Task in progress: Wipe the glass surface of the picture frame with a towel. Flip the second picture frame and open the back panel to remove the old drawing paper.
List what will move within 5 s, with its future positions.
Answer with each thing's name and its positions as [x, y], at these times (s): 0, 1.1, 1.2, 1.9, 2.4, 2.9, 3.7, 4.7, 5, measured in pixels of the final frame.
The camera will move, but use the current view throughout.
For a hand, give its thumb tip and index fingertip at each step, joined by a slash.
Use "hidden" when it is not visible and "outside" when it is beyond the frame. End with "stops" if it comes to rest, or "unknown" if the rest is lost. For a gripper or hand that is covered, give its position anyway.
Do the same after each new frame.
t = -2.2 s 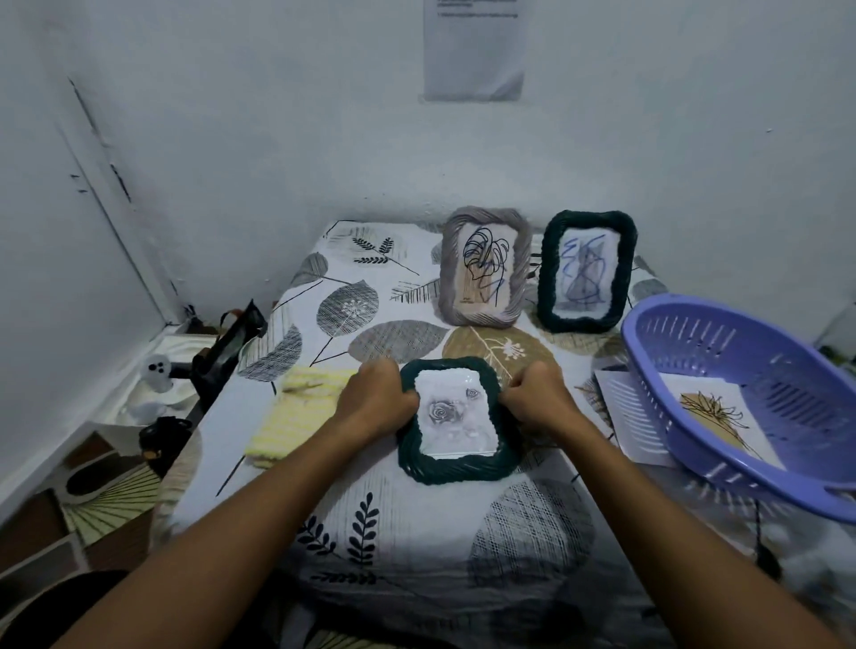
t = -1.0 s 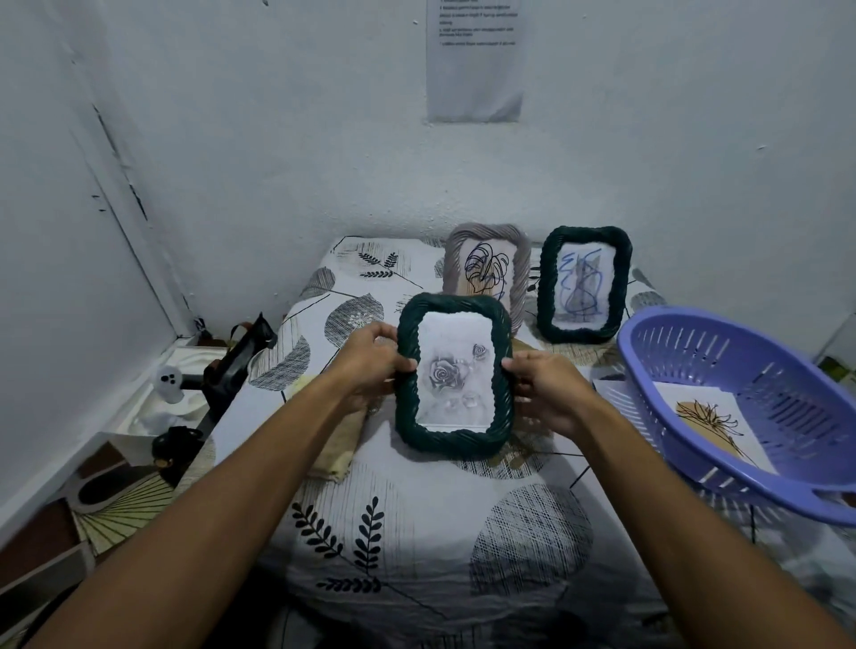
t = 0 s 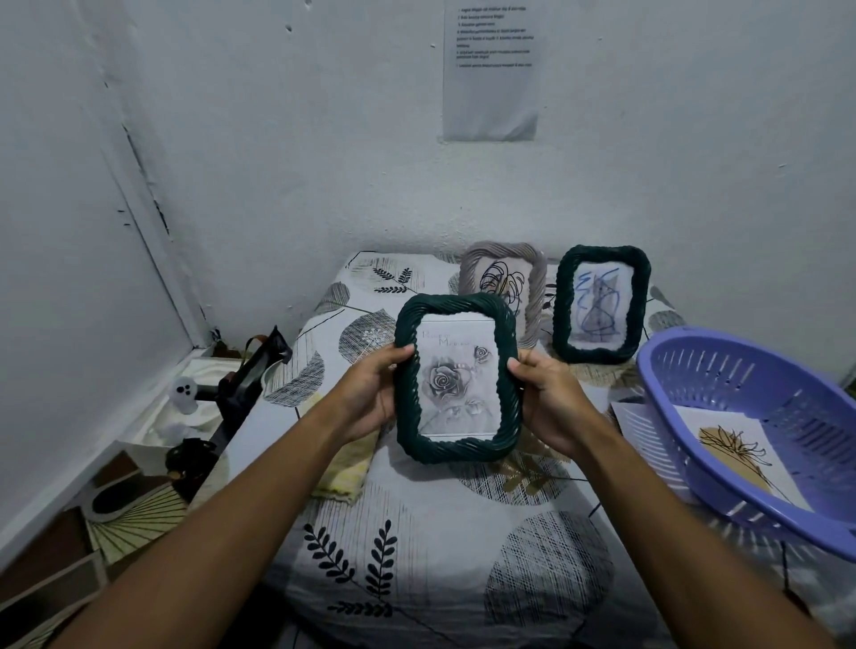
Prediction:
green picture frame with rose drawing: [457, 377] [397, 299] [401, 300] stops
grey picture frame: [504, 289] [504, 289] [504, 289] [504, 289] [504, 289] [504, 289] [499, 296] [502, 300] [495, 313]
paper with leaf line drawing: [504, 288] [504, 288] [504, 288] [504, 288] [504, 288] [504, 288] [499, 296] [502, 300] [495, 312]
left hand: [417, 351]/[435, 346] [368, 286]/[376, 278] [372, 288]/[378, 281] [379, 286]/[385, 278] [377, 285]/[382, 276] [378, 285]/[382, 275] [466, 303]/[465, 285] [476, 322]/[461, 299] [441, 330]/[436, 304]
right hand: [505, 363]/[490, 355] [440, 325]/[442, 313] [443, 325]/[444, 314] [450, 329]/[446, 316] [447, 328]/[446, 317] [447, 328]/[445, 316] [530, 309]/[528, 301] [531, 334]/[540, 313] [538, 343]/[543, 328]

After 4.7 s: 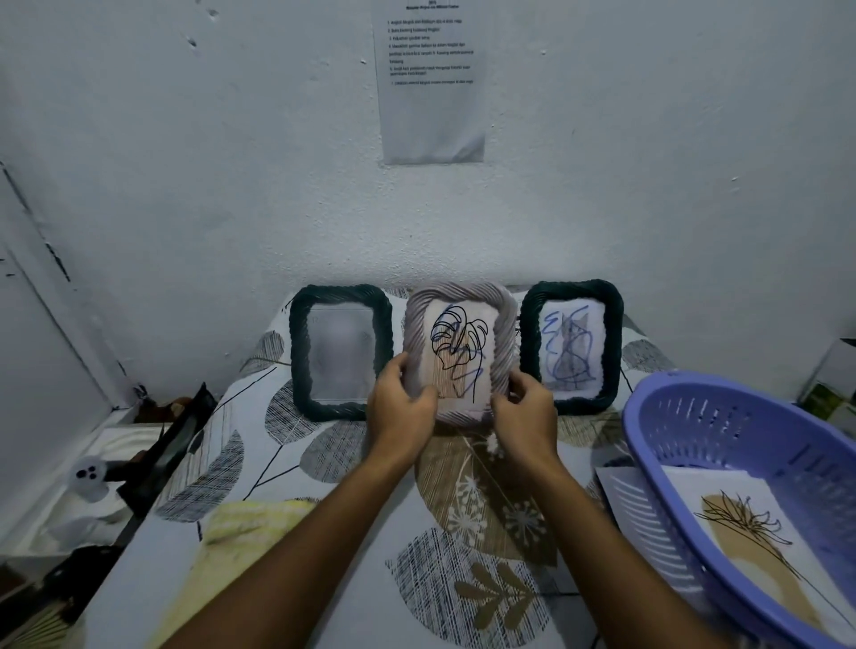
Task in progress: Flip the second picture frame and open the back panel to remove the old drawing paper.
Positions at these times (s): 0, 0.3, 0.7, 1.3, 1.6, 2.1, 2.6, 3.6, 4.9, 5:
grey picture frame: [459, 353] [451, 375] [441, 433] [455, 426] [436, 447] [435, 506] [451, 547] [451, 555] stops
brown cardboard back panel: hidden hidden hidden hidden [455, 449] [434, 518] [450, 557] stops
paper with leaf line drawing: [459, 353] [450, 373] [441, 432] hidden hidden hidden hidden hidden hidden hidden
left hand: [430, 385]/[410, 355] [384, 405]/[376, 370] [367, 480]/[362, 439] [491, 440]/[476, 457] [426, 472]/[426, 476] [349, 522]/[352, 522] [368, 549]/[372, 557] [405, 478]/[391, 485] [397, 490]/[391, 487] [396, 490]/[390, 487]
right hand: [496, 393]/[505, 364] [506, 412]/[510, 391] [503, 487]/[503, 446] [461, 485]/[469, 483] [423, 520]/[431, 489] [522, 487]/[516, 477] [530, 551]/[524, 578] [491, 474]/[501, 487] [490, 489]/[502, 494] [492, 491]/[503, 495]

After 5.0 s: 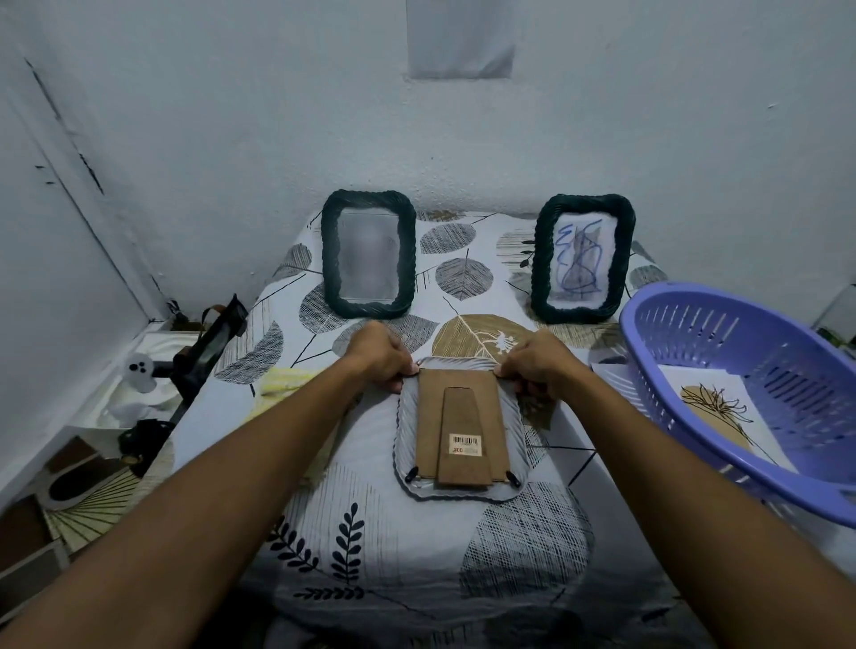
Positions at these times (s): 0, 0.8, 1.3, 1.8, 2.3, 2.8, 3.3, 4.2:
brown cardboard back panel: [461, 427] [462, 434] [463, 432] [462, 433] [461, 431] [455, 428] [455, 423] [475, 404]
left hand: [415, 371]/[410, 369] [416, 480]/[397, 420] [411, 472]/[399, 417] [409, 469]/[399, 417] [402, 448]/[390, 417] [403, 429]/[393, 417] [403, 427]/[392, 417] [423, 432]/[395, 417]
right hand: [498, 376]/[508, 377] [514, 477]/[524, 452] [513, 476]/[519, 462] [524, 471]/[530, 464] [510, 424]/[520, 419] [432, 419]/[459, 396] [436, 394]/[453, 404] [467, 365]/[462, 390]

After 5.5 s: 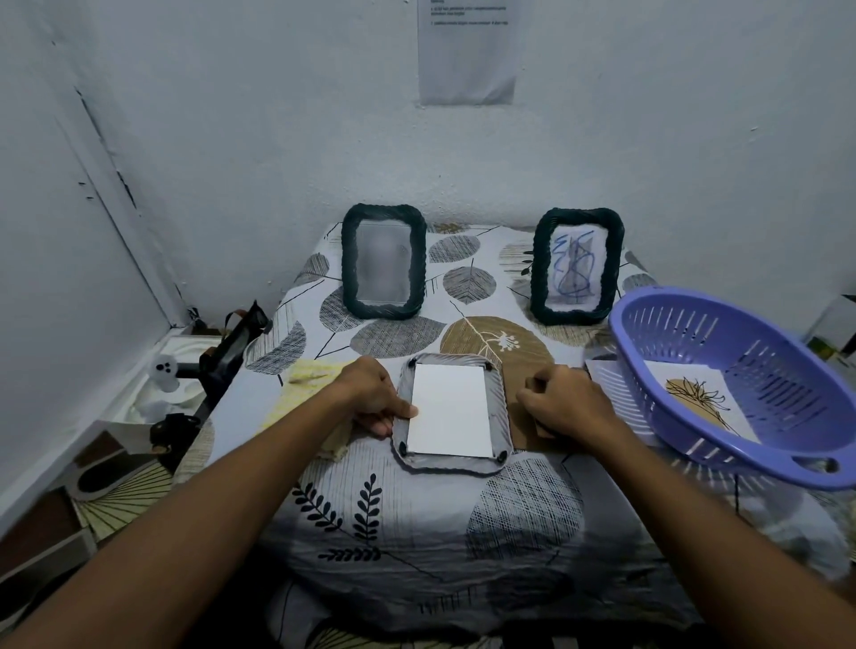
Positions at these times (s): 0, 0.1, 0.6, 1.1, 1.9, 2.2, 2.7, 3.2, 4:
grey picture frame: [451, 413] [452, 413] [450, 412] [450, 412] [450, 413] [451, 414] [451, 414] [450, 422] [458, 398]
paper with leaf line drawing: [451, 409] [451, 409] [449, 409] [449, 409] [449, 408] [457, 404] [457, 405] [465, 380] [578, 373]
left hand: [413, 416]/[391, 404] [414, 417]/[391, 406] [419, 389]/[397, 389] [425, 400]/[401, 399] [435, 408]/[405, 400] [430, 405]/[403, 402] [424, 408]/[403, 403] [425, 364]/[415, 375] [538, 368]/[532, 358]
right hand: [523, 389]/[538, 402] [522, 389]/[538, 402] [499, 387]/[492, 394] [466, 394]/[492, 387] [477, 405]/[491, 397] [481, 398]/[494, 395] [478, 396]/[491, 394] [489, 376]/[499, 375] [632, 386]/[645, 374]

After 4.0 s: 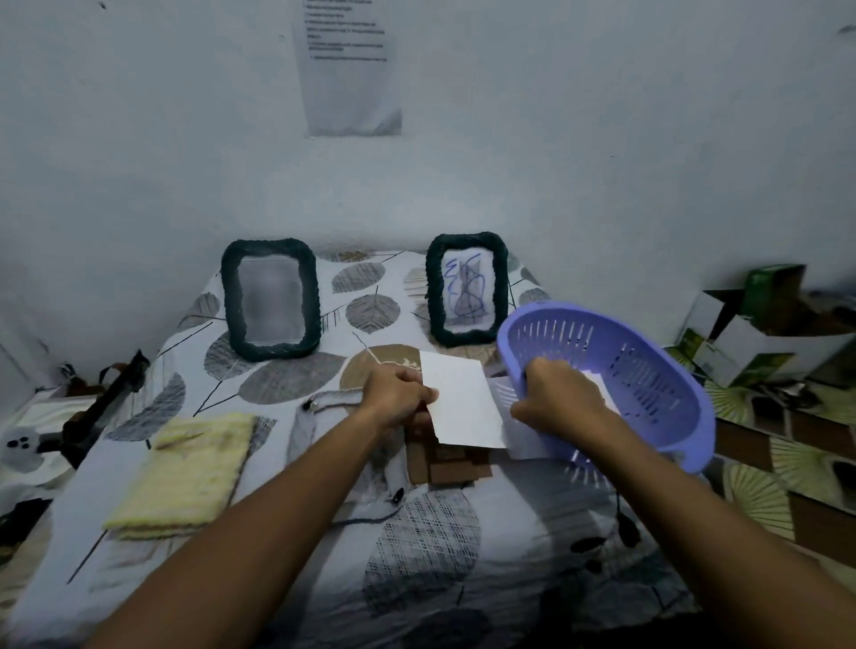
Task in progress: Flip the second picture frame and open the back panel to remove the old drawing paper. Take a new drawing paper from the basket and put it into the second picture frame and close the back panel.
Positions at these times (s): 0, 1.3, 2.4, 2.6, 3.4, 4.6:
paper with leaf line drawing: [463, 399] [526, 431] [514, 422] stops
paper with ochre flower drawing: [598, 392] [598, 392] [598, 392] [575, 408] [596, 396] [412, 301]
left hand: [434, 395]/[426, 386] [495, 401]/[492, 399] [508, 366]/[495, 363] [522, 374]/[501, 360] [523, 376]/[498, 357] [412, 271]/[420, 278]
right hand: [520, 402]/[531, 389] [520, 395]/[536, 384] [595, 376]/[607, 373] [569, 406]/[601, 387] [598, 383]/[614, 367] [410, 247]/[410, 292]

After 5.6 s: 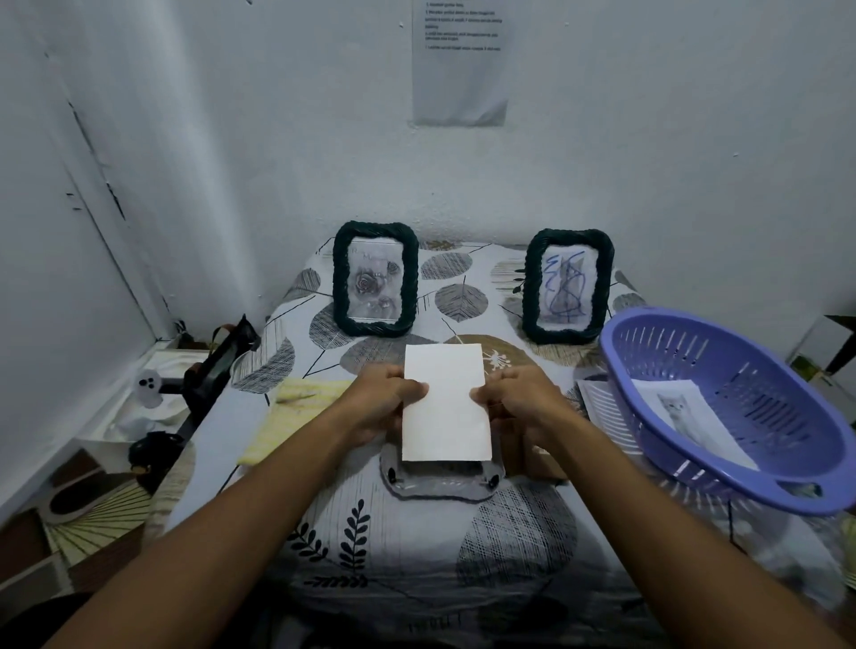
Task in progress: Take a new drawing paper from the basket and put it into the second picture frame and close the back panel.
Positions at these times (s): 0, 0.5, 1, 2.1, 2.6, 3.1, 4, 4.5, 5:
grey picture frame: [441, 468] [441, 468] [441, 468] [441, 468] [441, 468] [441, 468] [441, 468] [440, 435] [439, 434]
brown cardboard back panel: [534, 443] [534, 443] [534, 443] [534, 443] [534, 443] [537, 430] [489, 403] [450, 427] [444, 429]
paper with ochre flower drawing: [445, 403] [445, 429] [443, 430] [444, 433] [444, 432] [450, 433] [416, 437] [416, 437] hidden
left hand: [423, 393]/[431, 384] [415, 423]/[407, 410] [415, 422]/[409, 406] [427, 466]/[425, 407] [427, 465]/[424, 412] [448, 461]/[449, 413] [426, 415]/[422, 386] [385, 404]/[386, 390] [387, 407]/[392, 395]
right hand: [473, 399]/[485, 396] [471, 419]/[482, 418] [463, 426]/[481, 421] [460, 461]/[466, 405] [479, 406]/[479, 385] [513, 426]/[534, 409] [469, 379]/[478, 388] [422, 406]/[443, 418] [417, 405]/[436, 415]

